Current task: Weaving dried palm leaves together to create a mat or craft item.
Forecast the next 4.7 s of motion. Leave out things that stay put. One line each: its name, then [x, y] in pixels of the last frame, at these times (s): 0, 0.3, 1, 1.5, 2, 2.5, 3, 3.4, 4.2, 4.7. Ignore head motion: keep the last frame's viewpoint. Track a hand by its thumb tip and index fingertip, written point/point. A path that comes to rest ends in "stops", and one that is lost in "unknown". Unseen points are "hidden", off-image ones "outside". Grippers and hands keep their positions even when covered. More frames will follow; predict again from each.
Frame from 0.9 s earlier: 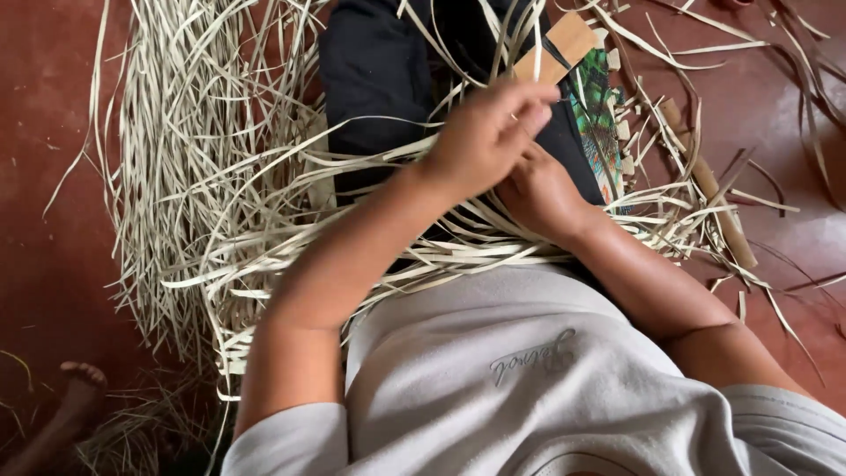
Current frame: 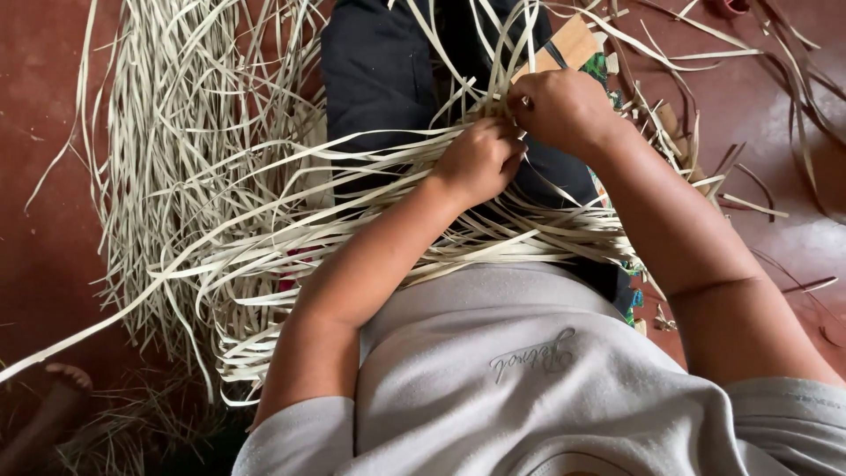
left hand: [525, 149]/[521, 150] [528, 152]/[523, 152] [524, 130]/[534, 124] [537, 118]/[526, 103] [464, 59]/[541, 148] [505, 126]/[494, 121] [486, 113]/[478, 117] [491, 113]/[485, 117] [485, 118]/[486, 119] [490, 114]/[492, 115]
right hand: [521, 107]/[518, 106] [529, 106]/[542, 115] [514, 97]/[513, 98] outside [523, 119]/[516, 120] [584, 83]/[574, 78] [501, 183]/[488, 160] [496, 188]/[485, 166] [505, 104]/[498, 103] [491, 156]/[494, 144]

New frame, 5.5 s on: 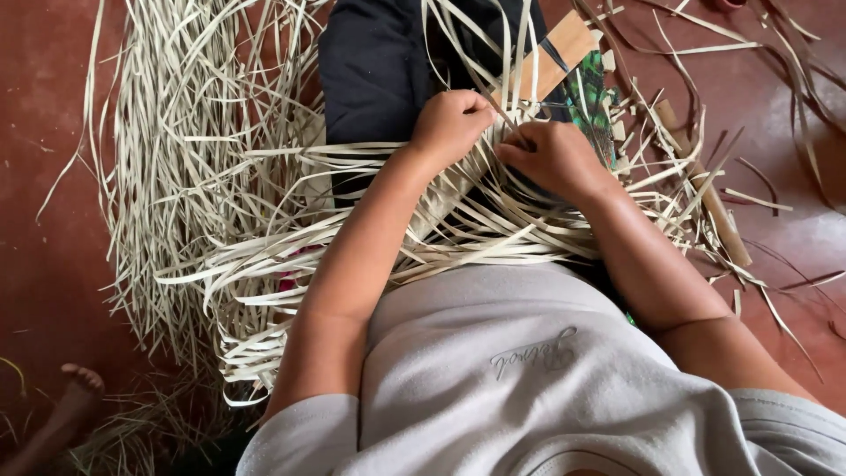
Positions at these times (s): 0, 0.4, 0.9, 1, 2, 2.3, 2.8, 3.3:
dried palm leaf strip: [505, 122] [513, 129] [584, 78] [598, 76] [598, 73] [534, 100] [548, 99] hidden
left hand: [492, 115]/[495, 118] [492, 115]/[495, 119] [489, 121]/[488, 136] [486, 122]/[485, 138] [498, 112]/[484, 127] [501, 109]/[498, 125] [504, 111]/[503, 114] [499, 112]/[480, 124]
right hand: [496, 153]/[509, 153] [497, 151]/[507, 150] [574, 1]/[593, 3] [577, 1]/[594, 5] [547, 114]/[553, 108] [511, 142]/[523, 162] [519, 74]/[527, 88] unknown

